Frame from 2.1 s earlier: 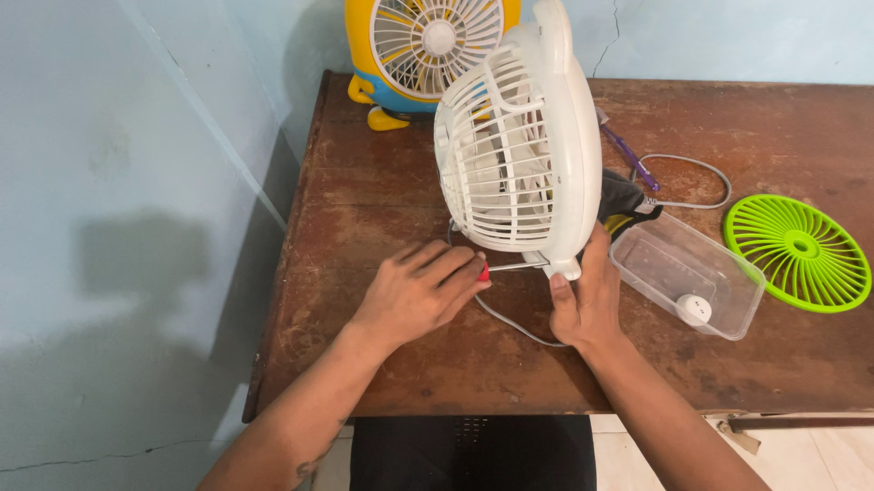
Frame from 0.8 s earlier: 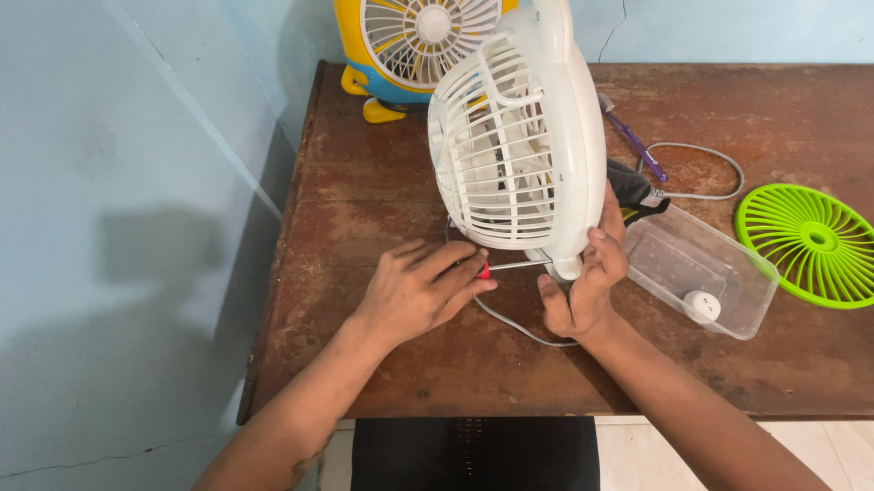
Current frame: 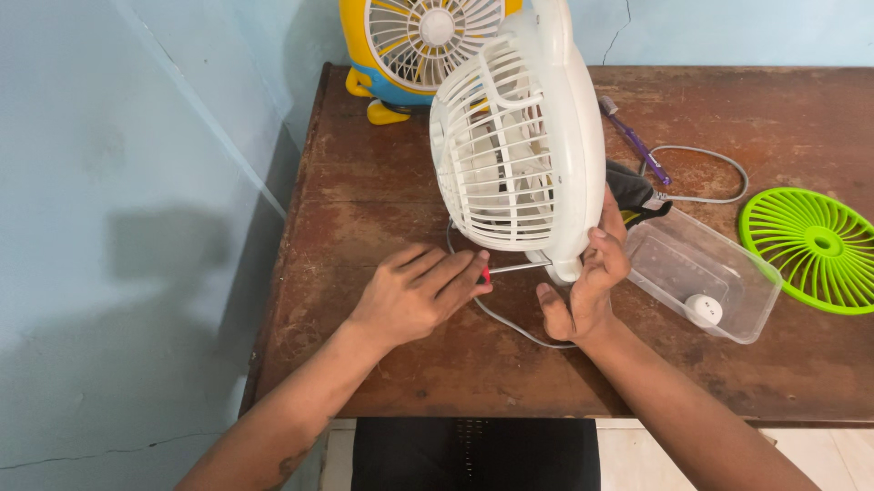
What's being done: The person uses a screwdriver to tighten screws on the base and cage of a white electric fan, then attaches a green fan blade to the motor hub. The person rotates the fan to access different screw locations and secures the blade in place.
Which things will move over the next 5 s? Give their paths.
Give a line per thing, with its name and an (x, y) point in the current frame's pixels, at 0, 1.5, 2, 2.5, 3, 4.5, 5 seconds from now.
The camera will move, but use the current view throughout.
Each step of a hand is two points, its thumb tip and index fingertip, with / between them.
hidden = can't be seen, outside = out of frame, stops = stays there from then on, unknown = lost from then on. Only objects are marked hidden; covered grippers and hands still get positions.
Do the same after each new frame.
right hand: (545, 284)/(601, 227) (547, 288)/(602, 231) (548, 284)/(600, 232) (547, 289)/(598, 233) (550, 282)/(600, 230) (552, 282)/(602, 227) (556, 271)/(601, 223)

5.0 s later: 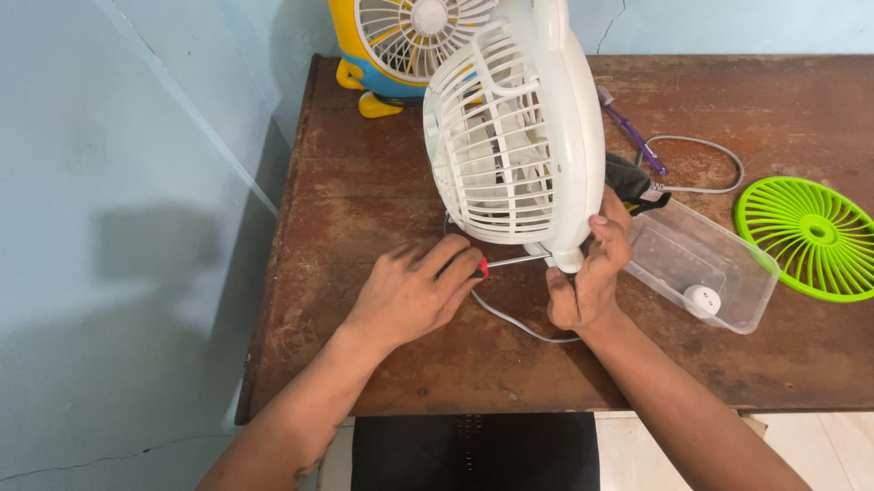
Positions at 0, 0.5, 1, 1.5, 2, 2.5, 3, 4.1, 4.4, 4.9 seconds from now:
red and black screwdriver: (482, 267) (472, 259) (480, 268) (479, 271) (478, 265) (486, 263) (355, 286) (722, 300) (696, 307) (696, 367)
left hand: (479, 277)/(474, 257) (473, 269)/(462, 254) (486, 283)/(471, 261) (485, 290)/(466, 268) (482, 281)/(466, 264) (485, 278)/(470, 262) (407, 313)/(410, 302) (527, 248)/(521, 233) (517, 226)/(509, 208) (501, 299)/(494, 249)
right hand: (556, 265)/(603, 216) (572, 255)/(611, 203) (552, 262)/(594, 216) (553, 263)/(592, 216) (557, 261)/(594, 212) (561, 259)/(602, 205) (557, 252)/(593, 197) (555, 258)/(595, 206) (551, 264)/(592, 212) (564, 259)/(607, 205)

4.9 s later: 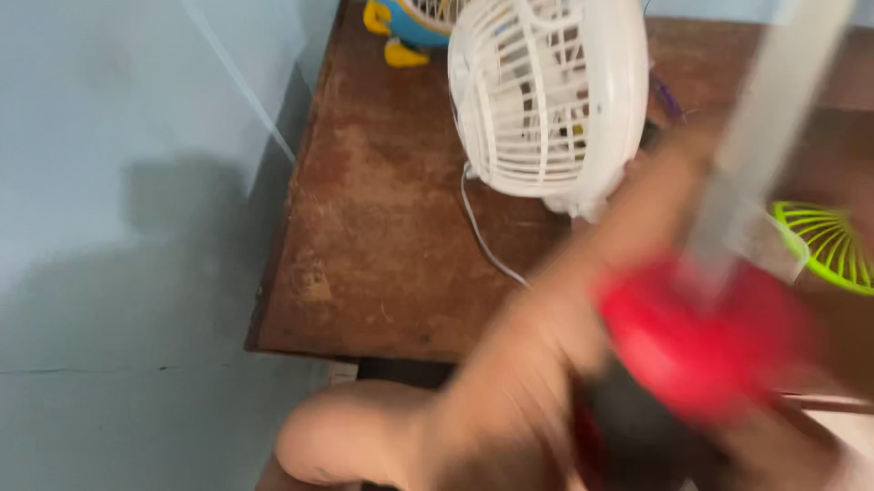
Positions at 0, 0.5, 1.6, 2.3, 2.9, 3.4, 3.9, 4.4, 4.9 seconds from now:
red and black screwdriver: (703, 321) (468, 236) (495, 238) (497, 241) (499, 239) (497, 234) (482, 235) (492, 238) (490, 241)
left hand: (511, 250)/(506, 204) (448, 253)/(461, 228) (472, 259)/(486, 239) (486, 254)/(477, 230) (494, 249)/(480, 235) (489, 252)/(474, 231) (489, 256)/(464, 232) (493, 254)/(472, 232) (493, 258)/(472, 233)

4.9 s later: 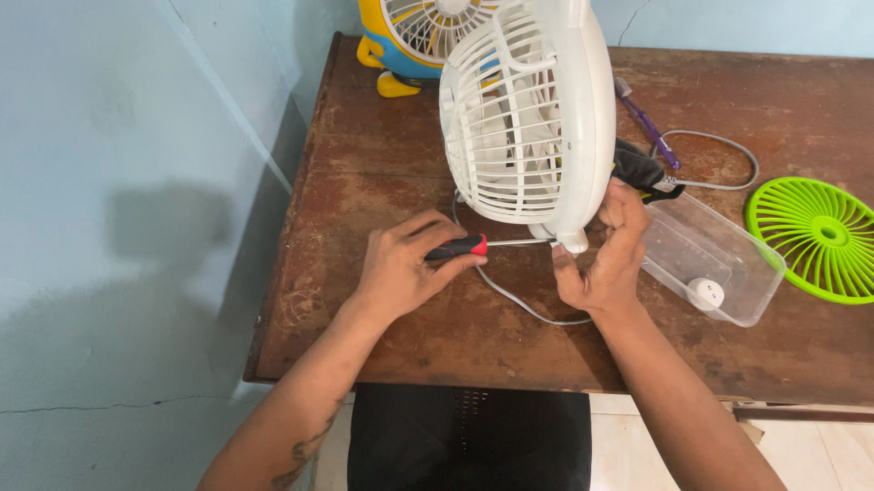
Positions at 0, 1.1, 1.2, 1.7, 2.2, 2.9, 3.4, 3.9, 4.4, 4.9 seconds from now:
red and black screwdriver: (479, 245) (484, 245) (488, 242) (492, 240) (477, 251) (522, 306) (510, 308) (485, 300) (442, 264) (457, 252)
small metal screw: hidden hidden hidden hidden hidden (623, 270) (597, 283) (579, 275) (514, 239) (515, 229)
left hand: (482, 262)/(462, 237) (495, 255)/(470, 244) (493, 251)/(472, 252) (482, 251)/(474, 239) (491, 269)/(460, 267) (533, 323)/(522, 308) (521, 329)/(510, 309) (495, 321)/(482, 298) (445, 277)/(438, 263) (456, 265)/(455, 255)
right hand: (563, 238)/(618, 179) (556, 234)/(616, 179) (556, 230)/(618, 178) (560, 228)/(624, 176) (656, 260)/(650, 244) (635, 275)/(633, 270) (608, 286)/(605, 277) (575, 285)/(578, 266) (563, 266)/(607, 191) (549, 236)/(555, 207)

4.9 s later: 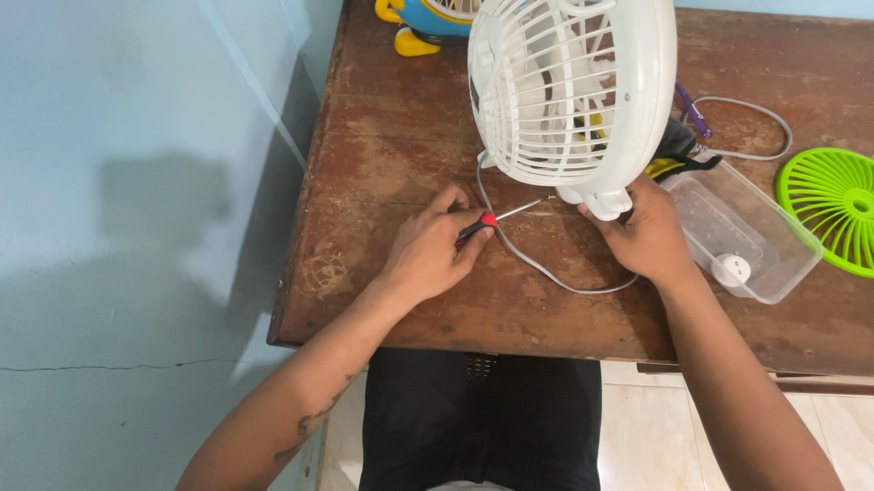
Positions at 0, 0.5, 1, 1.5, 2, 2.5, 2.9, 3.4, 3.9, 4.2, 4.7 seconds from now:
white electric fan: (572, 85) (567, 85) (571, 82) (571, 81) (567, 81) (535, 57) (561, 41) (591, 54) (619, 49) (623, 47) (626, 44)
red and black screwdriver: (488, 221) (492, 219) (496, 213) (496, 208) (499, 202) (496, 197) (503, 194) (535, 195) (557, 184) stops
left hand: (487, 234)/(485, 224) (492, 229)/(484, 224) (489, 229)/(486, 207) (492, 220)/(482, 200) (501, 210)/(490, 186) (492, 207)/(491, 186) (491, 206)/(502, 183) (519, 208)/(535, 187) (541, 203)/(545, 182) (545, 200)/(547, 179) (555, 199)/(532, 177)
right hand: (582, 206)/(590, 176) (576, 208)/(582, 178) (580, 207)/(586, 175) (588, 207)/(592, 171) (589, 209)/(589, 180) (569, 191)/(585, 143) (583, 174)/(594, 146) (594, 168)/(592, 155) (613, 160)/(611, 140) stops

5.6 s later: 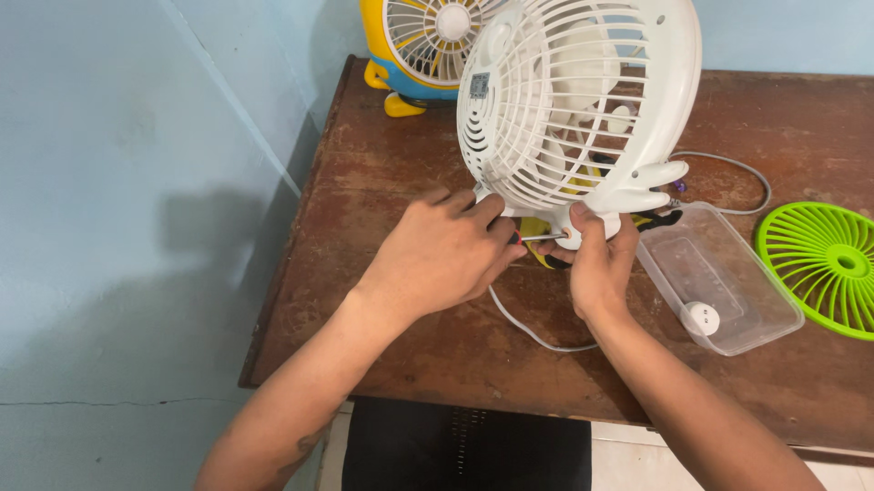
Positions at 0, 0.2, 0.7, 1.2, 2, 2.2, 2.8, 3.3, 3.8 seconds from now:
red and black screwdriver: (519, 239) (542, 237) (519, 238) (514, 235) (511, 241) (511, 238) (516, 238) stops
left hand: (515, 255)/(488, 241) (501, 255)/(514, 237) (479, 256)/(504, 228) (501, 249)/(491, 232) (503, 239)/(477, 244) (503, 247)/(492, 235) (514, 241)/(491, 238) (523, 262)/(511, 228) (519, 253)/(509, 231)

